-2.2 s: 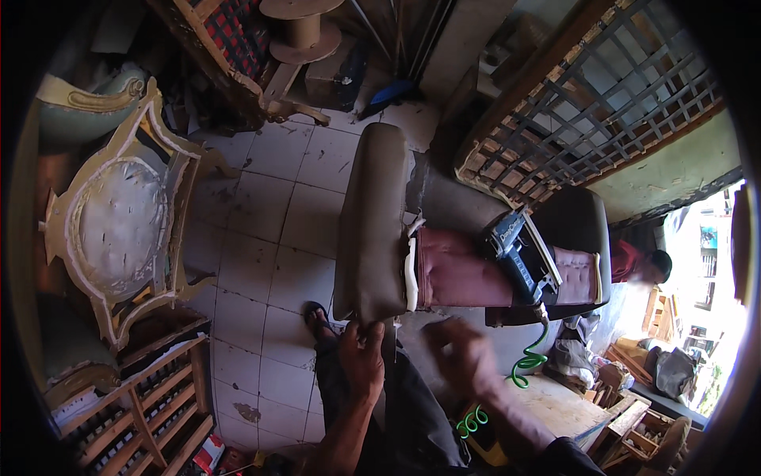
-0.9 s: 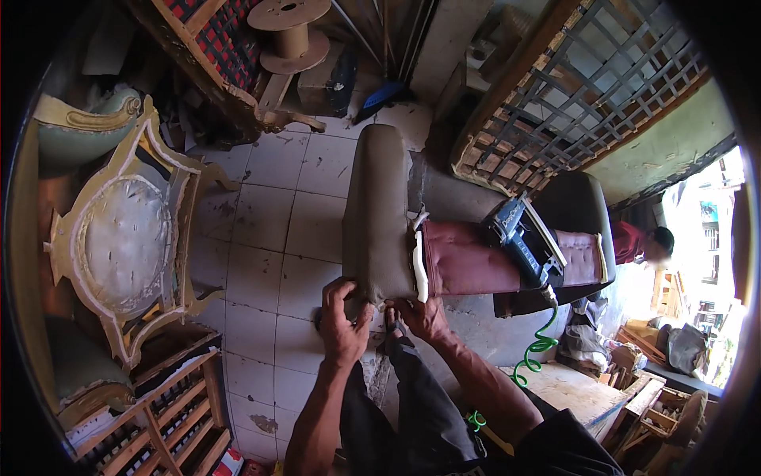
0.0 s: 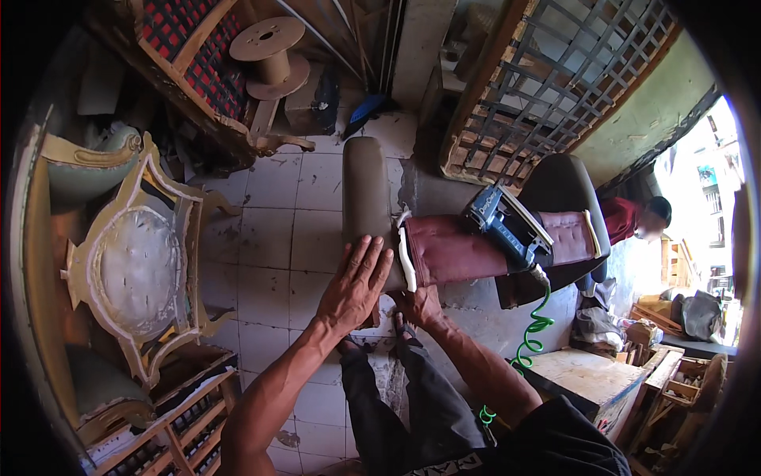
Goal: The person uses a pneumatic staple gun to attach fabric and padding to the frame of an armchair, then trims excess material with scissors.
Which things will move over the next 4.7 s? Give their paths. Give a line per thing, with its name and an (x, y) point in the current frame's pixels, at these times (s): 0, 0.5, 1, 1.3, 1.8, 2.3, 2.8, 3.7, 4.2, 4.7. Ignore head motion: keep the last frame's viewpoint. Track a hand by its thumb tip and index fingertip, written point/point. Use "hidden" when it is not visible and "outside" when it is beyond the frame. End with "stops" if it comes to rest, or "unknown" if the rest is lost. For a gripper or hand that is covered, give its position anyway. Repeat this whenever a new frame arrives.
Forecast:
brown armchair with red and black panel: (458, 248) (471, 243) (475, 246) (475, 243) (415, 242) (411, 234) (413, 234) (414, 234) (421, 235) (420, 235)
blue pneumatic staple gun: (505, 226) (503, 217) (492, 268) (424, 353) (383, 324) (387, 310) (385, 305) (397, 309) (390, 321) (384, 314)
left hand: (379, 286)/(390, 250) (365, 277)/(379, 251) (364, 278)/(378, 250) (357, 272)/(374, 244) (342, 257)/(356, 231) (335, 256)/(344, 229) (340, 257)/(344, 231) (350, 284)/(335, 226) (333, 291)/(358, 239) (333, 272)/(353, 239)
right hand: (388, 287)/(404, 245) (480, 231)/(497, 191) (490, 291)/(508, 264) (431, 353)/(418, 343) (377, 318)/(371, 304) (373, 309)/(367, 301) (374, 300)/(365, 293) (384, 317)/(378, 321) (384, 334)/(375, 336) (375, 326)/(365, 334)

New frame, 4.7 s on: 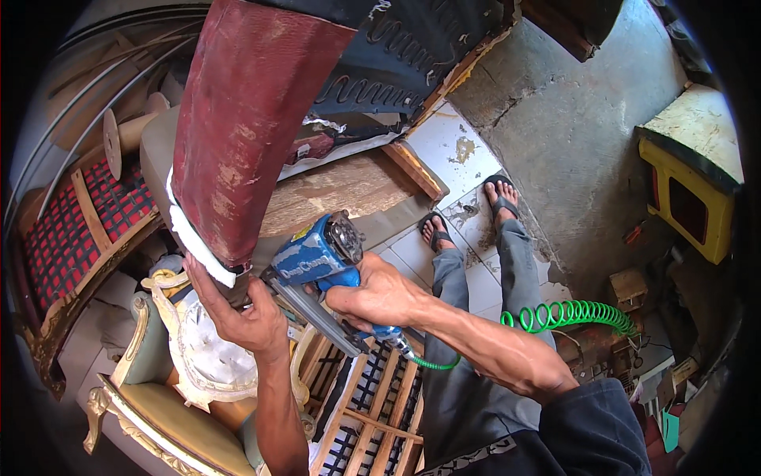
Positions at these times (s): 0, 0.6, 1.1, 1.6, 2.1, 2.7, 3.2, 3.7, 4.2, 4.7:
brown armchair with red and black panel: (303, 101) (318, 79) (304, 75) (312, 53) (311, 50) (313, 52) (317, 49) (313, 50) (304, 17) outside
blue pneumatic staple gun: (323, 274) (329, 259) (345, 250) (331, 269) (304, 261) (332, 258) (374, 249) (400, 236) (457, 253) (536, 304)
left hand: (239, 277)/(189, 257) (247, 286)/(194, 255) (247, 283)/(194, 255) (177, 276)/(180, 224) (192, 271)/(181, 225) (193, 270)/(182, 224) (193, 269)/(186, 222) (197, 269)/(187, 224) (220, 256)/(199, 223) (225, 207)/(214, 175)
right hand: (329, 295)/(332, 308) (328, 275)/(343, 287) (354, 264)/(370, 276) (342, 286)/(341, 293) (311, 277)/(333, 290) (344, 270)/(356, 275) (373, 251)/(388, 261) (398, 238)/(410, 244) (463, 260)/(474, 271) (539, 325)/(549, 316)

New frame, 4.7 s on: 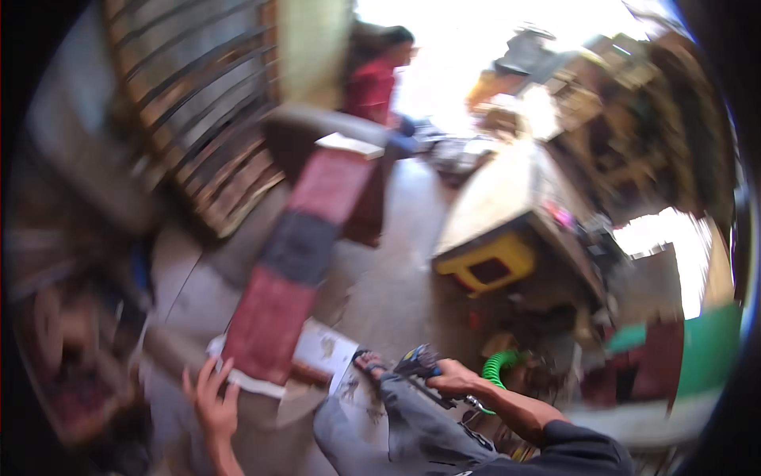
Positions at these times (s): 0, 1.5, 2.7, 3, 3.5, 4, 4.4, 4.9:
brown armchair with red and black panel: (297, 250) (308, 264) (305, 280) stops
blue pneumatic staple gun: (426, 371) (605, 256) (605, 256) (605, 256) hidden hidden hidden hidden
orange-handled scissors: hidden (566, 218) (355, 398) (343, 398) (328, 397) (328, 391) (334, 374) (326, 380)
white foam strip: (252, 382) hidden (292, 385) (292, 382) (271, 368) (283, 369) (289, 364) (316, 340)
left hand: (240, 381)/(235, 359) (221, 394)/(201, 373) (275, 383)/(279, 377) (276, 380)/(282, 376) (287, 385)/(286, 378) (292, 386)/(289, 378) (294, 380)/(290, 365) (298, 380)/(295, 370)
right hand: (435, 379)/(439, 376) (560, 223)/(564, 221) (363, 412)/(365, 386) (350, 410)/(352, 383) (332, 408)/(338, 385) (327, 402)/(331, 379) (329, 397)/(324, 373) (326, 398)/(325, 378)

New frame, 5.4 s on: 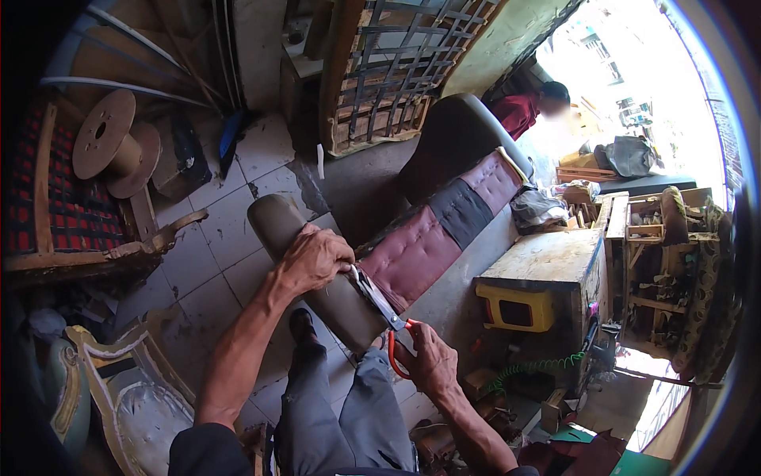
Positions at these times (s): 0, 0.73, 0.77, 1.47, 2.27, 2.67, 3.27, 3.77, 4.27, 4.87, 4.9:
brown armchair with red and black panel: (428, 232) (428, 232) (428, 232) (428, 232) (428, 232) (428, 232) (428, 232) (427, 221) (397, 213) (376, 217) (377, 220)
orange-handled scissors: (398, 326) (393, 304) (390, 301) (382, 300) (471, 330) (467, 337) (448, 357) (527, 322) (586, 307) stops
left hand: (345, 264)/(350, 259) (341, 246)/(341, 243) (341, 247)/(341, 243) (333, 215)/(331, 217) (347, 293)/(342, 269) (385, 391)/(387, 371) (357, 318)/(365, 291) (349, 250)/(335, 236) (316, 215)/(293, 228) (313, 218)/(286, 233) (316, 217)/(289, 233)
right hand: (394, 343)/(412, 326) (392, 319)/(411, 298) (391, 313)/(410, 293) (388, 312)/(408, 298) (463, 342)/(475, 339) (461, 349)/(471, 345) (447, 369)/(460, 364) (530, 332)/(538, 330) (586, 307)/(588, 312) (586, 294)/(590, 291) (586, 291)/(590, 286)

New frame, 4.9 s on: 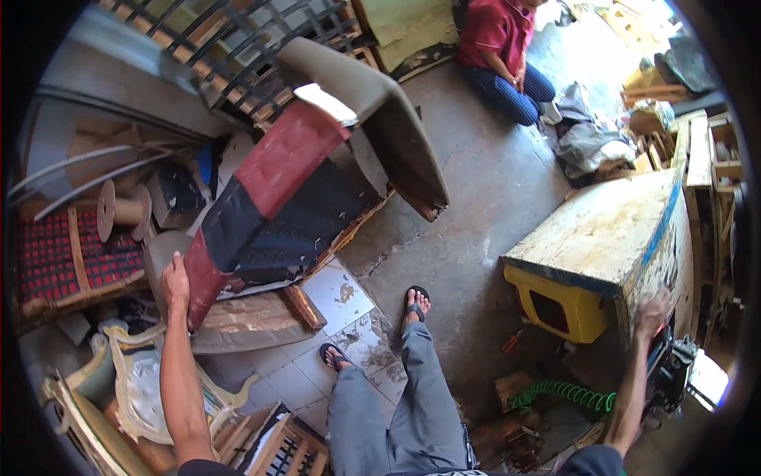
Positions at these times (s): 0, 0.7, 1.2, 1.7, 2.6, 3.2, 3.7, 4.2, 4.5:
left hand: (174, 248)/(179, 258) (299, 389)/(298, 374) (341, 439)/(348, 440) (360, 406)/(362, 401) (375, 450)/(377, 446) (358, 454)/(362, 453) (386, 428)/(388, 423) (401, 451)/(402, 446) (349, 414)/(358, 414)
right hand: (654, 288)/(662, 280) (500, 385)/(504, 379) (469, 401)/(474, 391) (418, 367)/(416, 362) (471, 359)/(474, 359) (508, 389)/(509, 382) (530, 380)/(533, 377) (504, 356)/(503, 346) (459, 284)/(453, 277)

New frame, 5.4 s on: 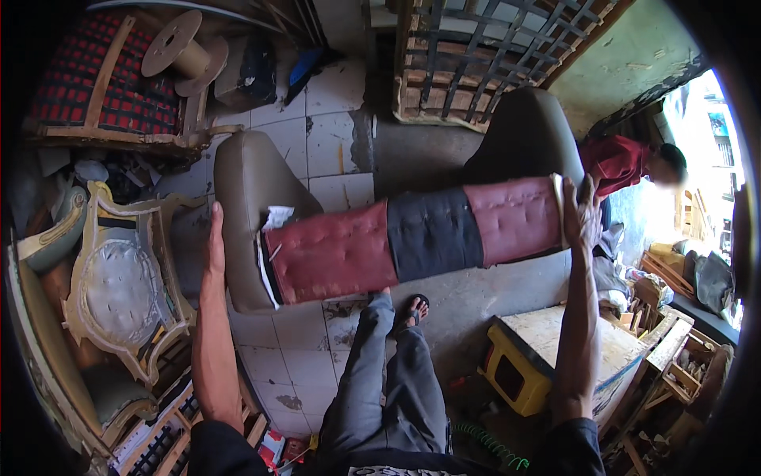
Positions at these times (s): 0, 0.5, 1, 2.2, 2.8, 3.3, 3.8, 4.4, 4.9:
brown armchair with red and black panel: (410, 232) (419, 288) (418, 306) (422, 310) (420, 312) (418, 302) (420, 307) (413, 305) (426, 307)
left hand: (218, 200)/(244, 198) (232, 321)/(246, 307) (264, 368)/(277, 357) (299, 273)/(277, 250) (309, 244)/(303, 217) (323, 240)/(316, 220) (338, 224)/(332, 218) (309, 246)/(286, 228) (315, 229)/(314, 215)
right hand: (573, 180)/(595, 176) (572, 287)/(592, 276) (543, 349)/(563, 333) (536, 261)/(562, 232) (551, 266)/(571, 235) (552, 265)/(573, 238) (552, 260)/(569, 232) (555, 267)/(570, 236) (572, 267)/(584, 239)

